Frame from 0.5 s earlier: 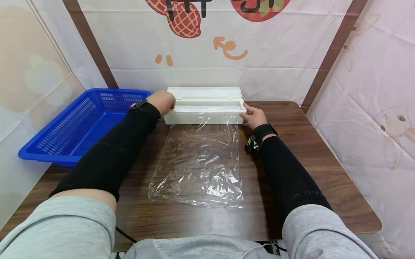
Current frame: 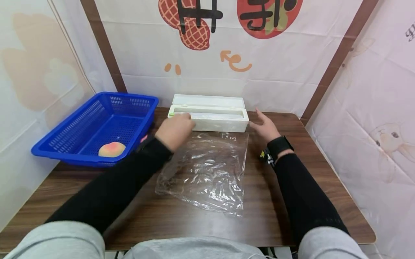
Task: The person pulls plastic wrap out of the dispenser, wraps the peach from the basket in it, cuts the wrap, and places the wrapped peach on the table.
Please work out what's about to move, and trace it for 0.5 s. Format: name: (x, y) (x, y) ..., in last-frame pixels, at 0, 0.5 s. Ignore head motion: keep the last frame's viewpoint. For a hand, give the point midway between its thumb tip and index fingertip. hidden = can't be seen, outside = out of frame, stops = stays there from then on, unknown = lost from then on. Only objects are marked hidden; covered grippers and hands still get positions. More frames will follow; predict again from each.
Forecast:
clear plastic wrap sheet: (206, 170) (195, 193)
left hand: (177, 129) (161, 203)
right hand: (244, 115) (238, 145)

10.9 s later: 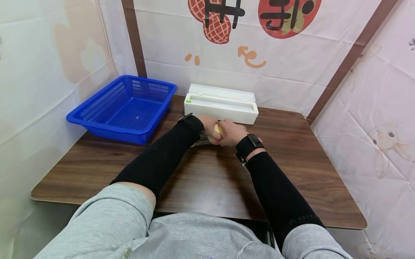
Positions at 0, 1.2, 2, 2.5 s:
clear plastic wrap sheet: (217, 135) (221, 124) (220, 117) (221, 115)
yellow and pink peach: (217, 132) (220, 115) (222, 109) (224, 106)
left hand: (210, 132) (212, 121) (212, 114) (216, 111)
right hand: (209, 134) (217, 112) (229, 107) (230, 102)

